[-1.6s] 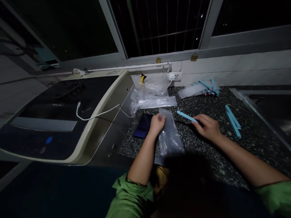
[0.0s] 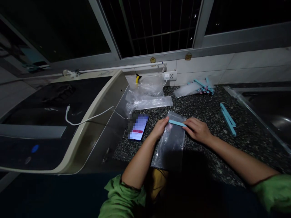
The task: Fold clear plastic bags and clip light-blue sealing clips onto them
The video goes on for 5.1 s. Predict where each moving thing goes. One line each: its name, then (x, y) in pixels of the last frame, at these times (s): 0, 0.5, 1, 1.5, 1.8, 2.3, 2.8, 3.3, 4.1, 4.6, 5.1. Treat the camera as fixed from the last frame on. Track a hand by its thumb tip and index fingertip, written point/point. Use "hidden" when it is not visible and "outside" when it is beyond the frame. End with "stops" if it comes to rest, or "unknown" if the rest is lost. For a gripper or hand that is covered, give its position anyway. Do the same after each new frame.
light-blue sealing clip: (178, 124) (179, 122) (179, 122) (179, 122) (178, 122) (179, 122) (179, 122) (179, 121) (181, 120) (182, 120) (184, 119)
right hand: (184, 126)/(182, 125) (185, 125)/(182, 124) (186, 126)/(183, 124) (186, 126)/(183, 125) (186, 125)/(183, 124) (186, 125)/(183, 124) (186, 125)/(183, 123) (188, 124)/(184, 123) (189, 123)/(187, 121) (191, 122)/(189, 120) (194, 120)/(191, 118)

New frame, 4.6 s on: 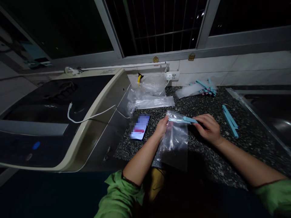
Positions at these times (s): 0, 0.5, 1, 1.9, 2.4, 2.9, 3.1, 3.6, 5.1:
clear plastic bag: (174, 140) (173, 140) (173, 139) (173, 138) (172, 137) (172, 137) stops
light-blue sealing clip: (184, 121) (186, 120) (189, 120) (195, 118) (198, 117) (199, 116) (199, 115) (200, 114) (197, 117)
left hand: (170, 113)/(172, 120) (169, 113)/(171, 120) (168, 113)/(171, 120) (165, 113)/(168, 118) (164, 112)/(168, 117) (164, 111)/(167, 117) (163, 111)/(167, 117) (162, 112)/(166, 116) (162, 111)/(166, 119)
right hand: (194, 123)/(192, 121) (196, 121)/(194, 119) (200, 120)/(198, 117) (203, 118)/(202, 115) (207, 116)/(205, 113) (209, 114)/(206, 111) (211, 113)/(207, 110) (212, 112)/(208, 110) (195, 117)/(196, 112)

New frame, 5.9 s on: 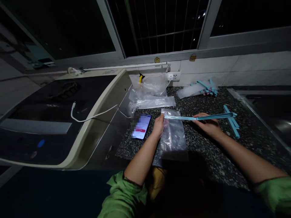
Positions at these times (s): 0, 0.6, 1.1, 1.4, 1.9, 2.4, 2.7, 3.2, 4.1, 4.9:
light-blue sealing clip: (196, 119) (201, 117) (205, 114) (208, 112) (203, 114) (197, 118) (193, 120) (191, 120) (191, 120) (189, 119)
left hand: (164, 111)/(167, 118) (171, 115)/(171, 119) (160, 116)/(160, 117) (166, 116)/(167, 116) (173, 119)/(173, 116) (174, 120)/(173, 121) (174, 121)/(173, 121) (173, 117)/(172, 122) stops
right hand: (193, 119)/(192, 119) (195, 116)/(195, 116) (198, 114)/(198, 114) (201, 112)/(201, 112) (199, 113)/(199, 113) (193, 118)/(193, 118) (190, 120)/(190, 120) (190, 121)/(190, 121) (193, 120)/(193, 118) (193, 120)/(196, 120)

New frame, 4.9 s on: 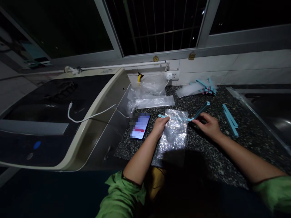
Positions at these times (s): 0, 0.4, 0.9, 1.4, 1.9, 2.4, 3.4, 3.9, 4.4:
light-blue sealing clip: (188, 119) (186, 119) (183, 117) (181, 116) (180, 117) (179, 117) (177, 118) stops
left hand: (170, 117)/(170, 123) (171, 117)/(169, 123) (171, 117)/(169, 124) (172, 117)/(169, 124) (173, 117)/(170, 124) (173, 118)/(169, 125) (174, 118)/(171, 124) (175, 120)/(173, 125) (176, 121)/(174, 125)
right hand: (192, 119)/(195, 119) (192, 120)/(192, 118) (191, 121)/(190, 119) (190, 122)/(187, 120) (190, 122)/(186, 120) (190, 123)/(186, 120) (188, 124)/(184, 120) stops

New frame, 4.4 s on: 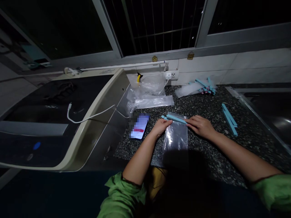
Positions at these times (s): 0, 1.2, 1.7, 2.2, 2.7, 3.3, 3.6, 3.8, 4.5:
clear plastic bag: (176, 140) (177, 141) (176, 140) (175, 150) (176, 151) (175, 150) (175, 150) (175, 150) (174, 143)
light-blue sealing clip: (176, 119) (175, 119) (175, 119) (185, 131) (186, 132) (185, 131) (185, 131) (185, 131) (179, 122)
left hand: (175, 120)/(173, 125) (170, 116)/(170, 122) (169, 115)/(168, 121) (178, 122)/(175, 128) (180, 124)/(178, 128) (180, 124)/(175, 126) (180, 124)/(174, 127) (180, 124)/(174, 127) (174, 118)/(171, 121)
right hand: (186, 124)/(182, 121) (187, 124)/(183, 121) (186, 125)/(183, 121) (183, 127)/(181, 120) (183, 132)/(183, 132) (183, 131)/(184, 131) (182, 131)/(183, 131) (182, 131)/(182, 131) (184, 127)/(185, 126)

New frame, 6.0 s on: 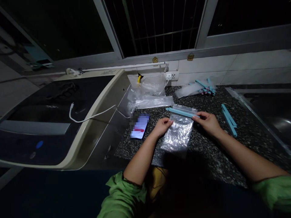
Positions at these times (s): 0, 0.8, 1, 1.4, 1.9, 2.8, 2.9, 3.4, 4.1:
clear plastic bag: (179, 131) (184, 123) (184, 123) (189, 118) (188, 118) (179, 131) (179, 132) (179, 137) (184, 134)
light-blue sealing clip: (181, 113) (189, 106) (189, 106) (196, 102) (196, 103) (181, 113) (180, 114) (177, 118) (177, 116)
left hand: (175, 121)/(169, 125) (178, 124)/(172, 129) (178, 123)/(172, 129) (180, 126)/(172, 132) (180, 126)/(172, 132) (179, 124)/(176, 128) (178, 124)/(176, 127) (177, 121)/(175, 123) (174, 117)/(171, 119)
right hand: (191, 117)/(193, 117) (197, 112)/(200, 111) (198, 111)/(200, 111) (203, 108)/(205, 108) (202, 109)/(204, 109) (190, 118)/(191, 117) (190, 119)/(191, 118) (188, 121)/(188, 121) (186, 122)/(189, 126)

